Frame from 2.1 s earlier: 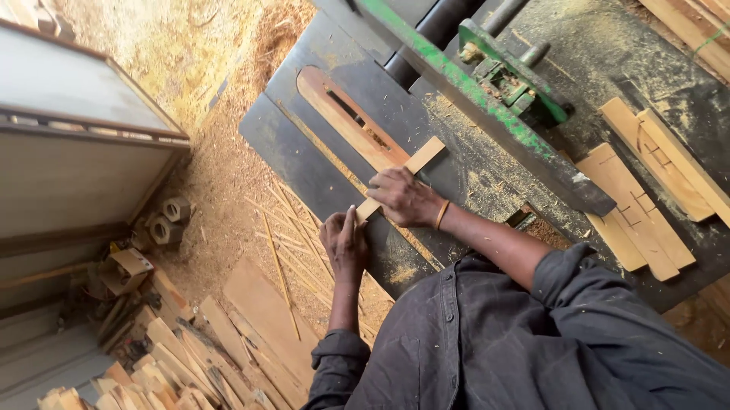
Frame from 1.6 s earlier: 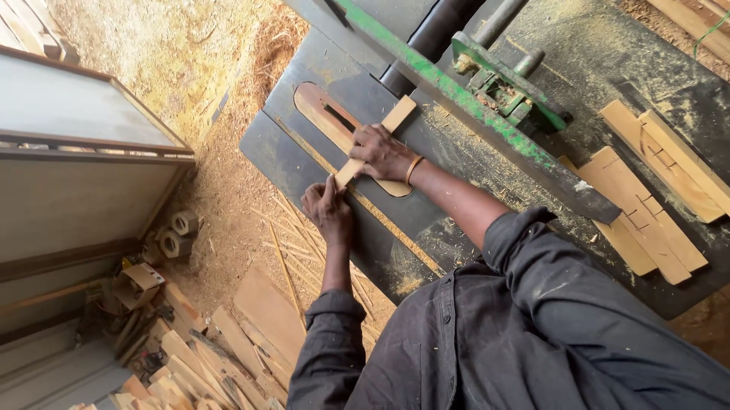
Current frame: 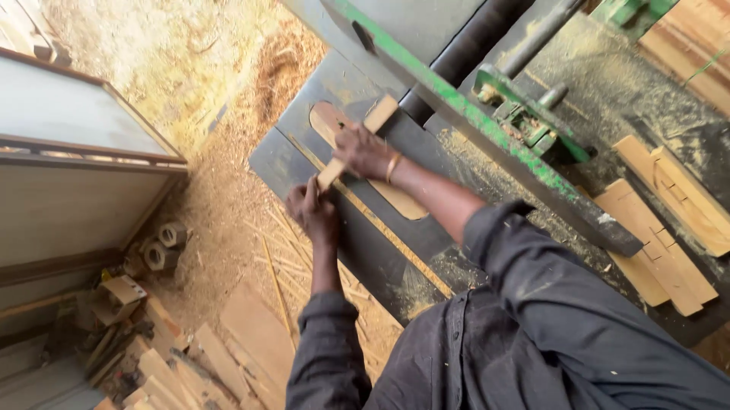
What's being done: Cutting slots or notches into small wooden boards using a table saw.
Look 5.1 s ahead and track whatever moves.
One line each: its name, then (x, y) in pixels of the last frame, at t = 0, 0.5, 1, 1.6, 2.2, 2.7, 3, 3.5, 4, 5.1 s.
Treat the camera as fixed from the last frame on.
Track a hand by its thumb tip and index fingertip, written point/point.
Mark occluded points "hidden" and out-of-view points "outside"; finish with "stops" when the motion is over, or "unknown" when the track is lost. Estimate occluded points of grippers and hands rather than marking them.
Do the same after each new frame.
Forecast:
small marked wooden board: (355, 145) (689, 223) (612, 332) hidden hidden hidden hidden hidden hidden hidden
small marked wooden board: (698, 194) (698, 194) (683, 163) (642, 278) (366, 201) (360, 172) (351, 144) (349, 133) (345, 128) (359, 197)
left hand: (319, 194)/(314, 177) (466, 235)/(457, 210) (664, 164)/(719, 155) (639, 291)/(679, 278) (364, 226)/(338, 203) (341, 208)/(333, 192) (332, 180)/(325, 163) (331, 169)/(321, 156) (329, 166)/(318, 152) (361, 231)/(337, 206)
right hand: (341, 162)/(341, 157) (716, 253)/(692, 255) (589, 338)/(599, 341) (648, 352)/(642, 352) (403, 259)/(392, 242) (349, 195)/(346, 180) (342, 168)/(341, 154) (339, 157)/(337, 143) (334, 154)/(333, 139) (378, 215)/(366, 203)

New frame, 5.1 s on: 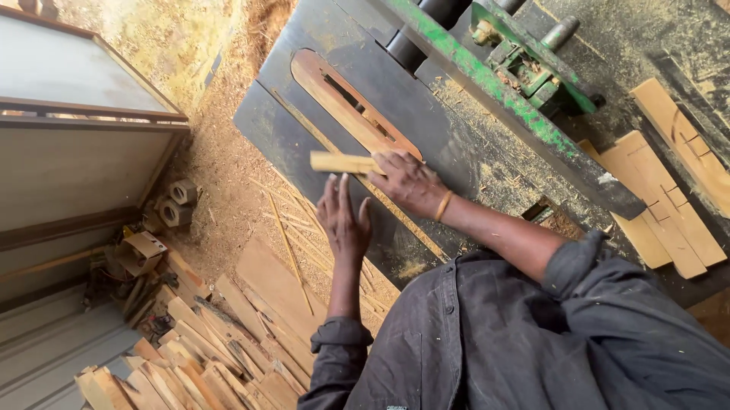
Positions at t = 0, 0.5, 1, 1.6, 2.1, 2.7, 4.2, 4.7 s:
small marked wooden board: (365, 165) (380, 142) (370, 113) (362, 105) (351, 101) (345, 95) hidden hidden
small marked wooden board: (690, 146) (690, 146) (690, 146) (690, 146) (690, 146) (690, 146) (703, 130) (517, 241)
left hand: (366, 199)/(342, 175) (364, 172)/(353, 160) (358, 148)/(342, 135) (350, 140)/(334, 128) (340, 134)/(323, 124) (333, 132)/(320, 121) (678, 128)/(694, 121) (496, 254)/(514, 235)
right hand: (383, 183)/(370, 171) (378, 163)/(362, 147) (358, 142)/(349, 128) (350, 132)/(343, 120) (338, 127)/(332, 116) (337, 124)/(332, 114) (558, 342)/(566, 341) (585, 308)/(582, 303)

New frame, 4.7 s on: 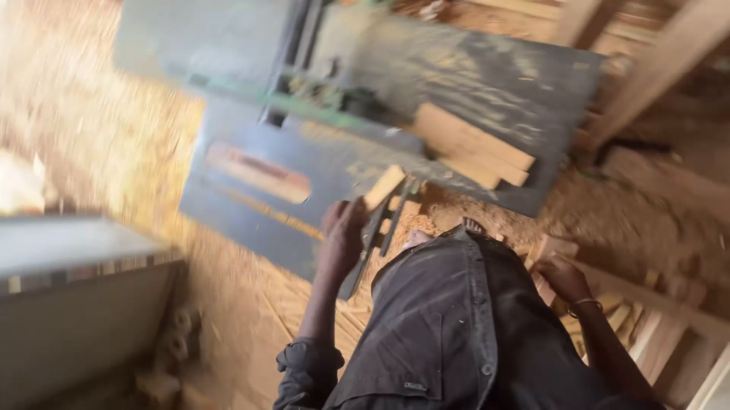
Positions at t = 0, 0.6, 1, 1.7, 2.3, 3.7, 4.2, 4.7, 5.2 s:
small marked wooden board: (367, 203) (295, 224) (296, 205) (271, 175) (267, 171) (263, 174) (265, 210) (303, 207) (282, 192)
left hand: (361, 219)/(363, 199) (298, 238)/(272, 227) (293, 231)/(283, 222) (268, 202)/(257, 197) (264, 195)/(252, 191) (261, 202)/(249, 196) (268, 237)/(242, 223) (292, 242)/(276, 234) (274, 229)/(263, 220)
right hand: (535, 267)/(536, 265) (324, 247)/(313, 243) (296, 223)/(284, 216) (267, 196)/(260, 192) (262, 190)/(256, 187) (261, 195)/(256, 190) (284, 217)/(270, 214) (301, 234)/(284, 222) (279, 218)/(267, 207)

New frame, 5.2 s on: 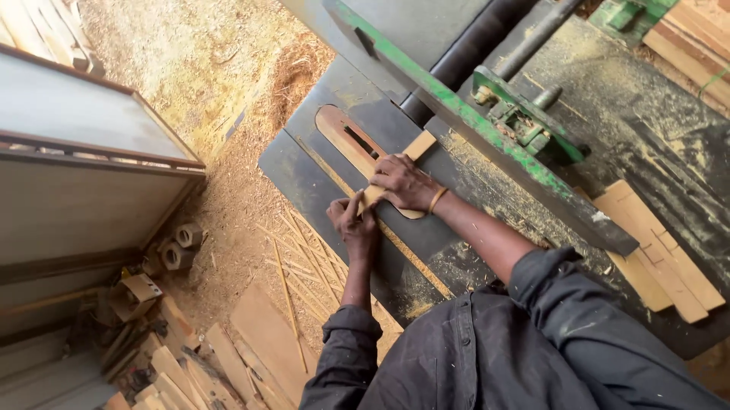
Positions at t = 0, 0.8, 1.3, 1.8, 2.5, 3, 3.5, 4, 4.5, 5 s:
small marked wooden board: (394, 172) (391, 147) (386, 145) (380, 141) (461, 232) (688, 338) (586, 371) hidden hidden hidden
small marked wooden board: (668, 243) (668, 243) (668, 243) (668, 243) (668, 243) (668, 243) (673, 236) (692, 261) (422, 248) (408, 234)
left hand: (367, 206)/(362, 192) (364, 184)/(358, 169) (359, 180)/(354, 166) (359, 176)/(350, 163) (408, 249)/(383, 226) (599, 271)/(632, 256) (646, 287)/(729, 255) (687, 284)/outside (443, 243)/(448, 232) (397, 258)/(381, 239)
right hand: (379, 198)/(372, 181) (375, 174)/(372, 161) (370, 172)/(368, 158) (366, 167)/(364, 154) (444, 242)/(437, 222) (680, 337)/(686, 332) (581, 388)/(595, 391) (628, 358)/(636, 353) (608, 368)/(609, 360) (418, 268)/(406, 250)

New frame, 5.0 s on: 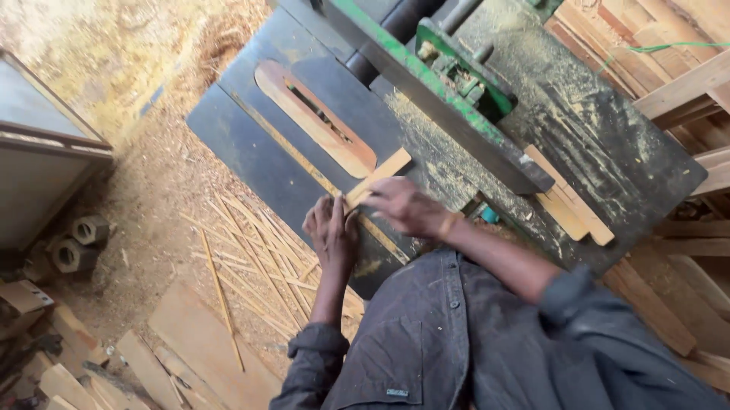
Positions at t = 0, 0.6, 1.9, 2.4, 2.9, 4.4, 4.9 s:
small marked wooden board: (363, 189) (352, 126) (339, 114) (333, 113) (333, 150) (345, 122) (342, 121)
left hand: (354, 213)/(338, 194) (333, 153)/(329, 135) (319, 141)/(315, 125) (316, 142)/(311, 128) (339, 197)/(326, 175) (327, 149)/(320, 135) (325, 145)/(318, 131)
right hand: (375, 217)/(362, 201) (340, 145)/(337, 133) (327, 131)/(323, 120) (322, 131)/(318, 123) (354, 169)/(344, 158) (339, 139)/(332, 126) (335, 134)/(329, 121)

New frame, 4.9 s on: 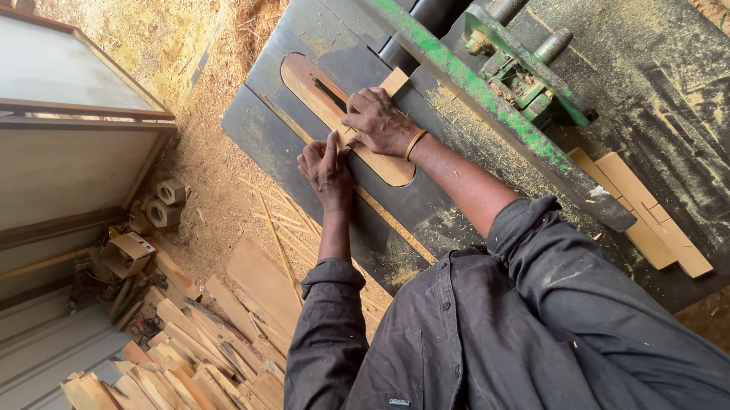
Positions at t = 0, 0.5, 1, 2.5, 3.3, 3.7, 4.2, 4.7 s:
small marked wooden board: (654, 214) (654, 214) (654, 214) (710, 199) (685, 196) (668, 292) (414, 199) (403, 166)
left hand: (342, 147)/(334, 133) (340, 143)/(330, 130) (338, 138)/(326, 125) (689, 235)/outside (683, 199)/(718, 192) (634, 300)/(686, 289) (413, 212)/(390, 188) (379, 201)/(374, 184)
right hand: (352, 137)/(345, 123) (349, 135)/(342, 120) (345, 130)/(339, 115) (603, 322)/(610, 324) (641, 308)/(647, 307) (624, 299)/(629, 291) (488, 267)/(485, 247) (393, 187)/(381, 177)

